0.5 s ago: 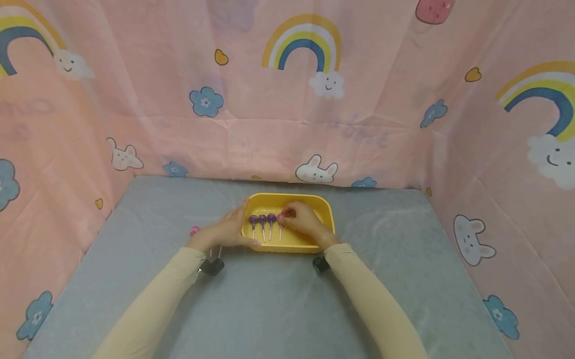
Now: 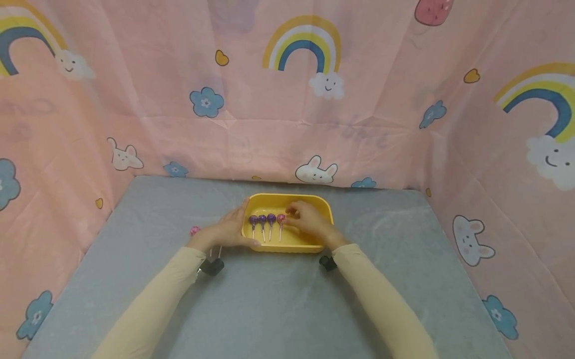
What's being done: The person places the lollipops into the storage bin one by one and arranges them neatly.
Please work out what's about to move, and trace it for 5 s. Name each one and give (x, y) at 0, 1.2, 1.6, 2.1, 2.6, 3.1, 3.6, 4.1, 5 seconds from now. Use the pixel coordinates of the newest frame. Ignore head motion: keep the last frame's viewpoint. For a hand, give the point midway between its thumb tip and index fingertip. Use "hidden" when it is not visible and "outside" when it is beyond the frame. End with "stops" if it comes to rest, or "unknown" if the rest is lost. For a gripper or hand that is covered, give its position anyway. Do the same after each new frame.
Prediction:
right hand: (292, 217) (331, 222) stops

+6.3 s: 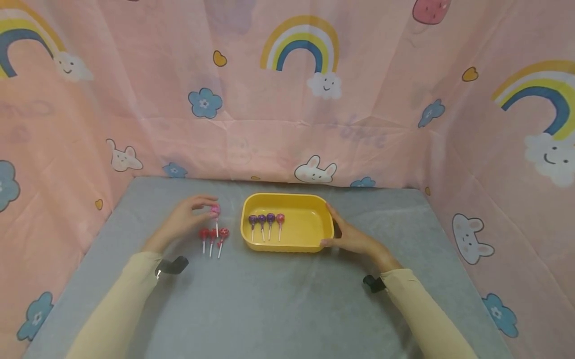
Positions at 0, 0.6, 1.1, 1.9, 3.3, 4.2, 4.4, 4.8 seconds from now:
pink lollipop: (216, 215) (231, 208) (242, 198) (261, 192) (286, 204) (289, 211) (288, 213) (289, 216)
left hand: (228, 210) (243, 203) (254, 193) (273, 188) (296, 201) (300, 208) (299, 210) (299, 213)

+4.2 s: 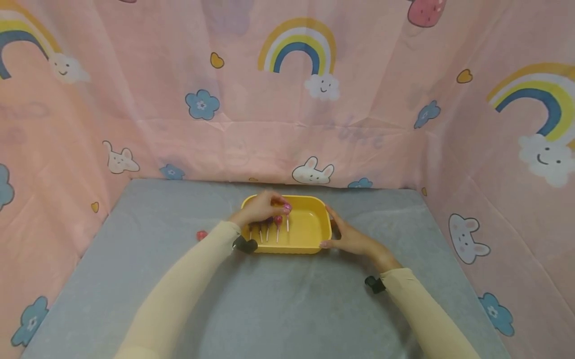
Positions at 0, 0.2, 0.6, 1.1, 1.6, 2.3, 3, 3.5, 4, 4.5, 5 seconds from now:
pink lollipop: (287, 212) (286, 214) (286, 218) (287, 220) stops
left hand: (298, 209) (297, 211) (297, 214) (297, 215) (297, 216) (297, 219) (296, 220) (296, 219) (296, 216) (289, 206) (260, 204)

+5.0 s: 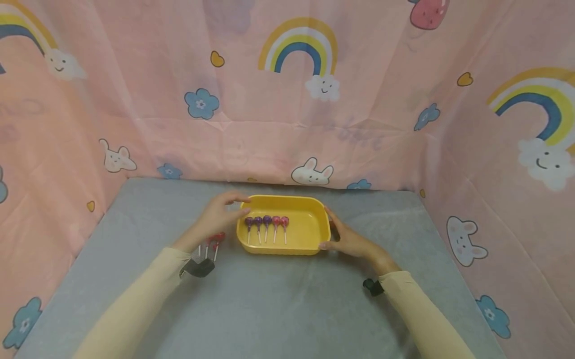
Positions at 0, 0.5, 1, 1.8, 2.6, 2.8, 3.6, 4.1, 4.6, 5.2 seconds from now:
red lollipop: (199, 247) (199, 247) (199, 247) (202, 240) (200, 236) (202, 229) (233, 213) (250, 208) (267, 205) (285, 206)
left hand: (259, 205) (225, 214) (214, 227) (214, 234) (212, 229) (214, 223) (245, 207) (261, 202) (279, 200) (296, 202)

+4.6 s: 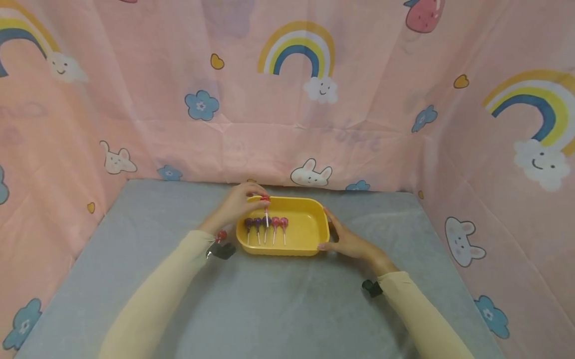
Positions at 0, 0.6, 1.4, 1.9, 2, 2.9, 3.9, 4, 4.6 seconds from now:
red lollipop: (266, 204) (283, 206) (295, 212) (296, 218) (295, 219) (295, 223) stops
left hand: (278, 201) (295, 203) (306, 208) (307, 214) (307, 214) (307, 220) stops

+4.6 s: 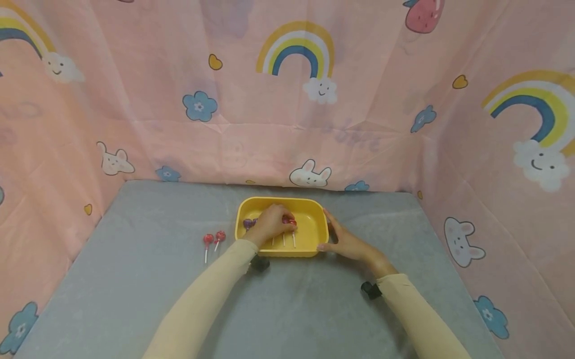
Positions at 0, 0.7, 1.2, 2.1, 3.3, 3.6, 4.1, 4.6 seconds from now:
left hand: (303, 224) (303, 223) (304, 222) (304, 221) (304, 221) (304, 218) (305, 216) (297, 210)

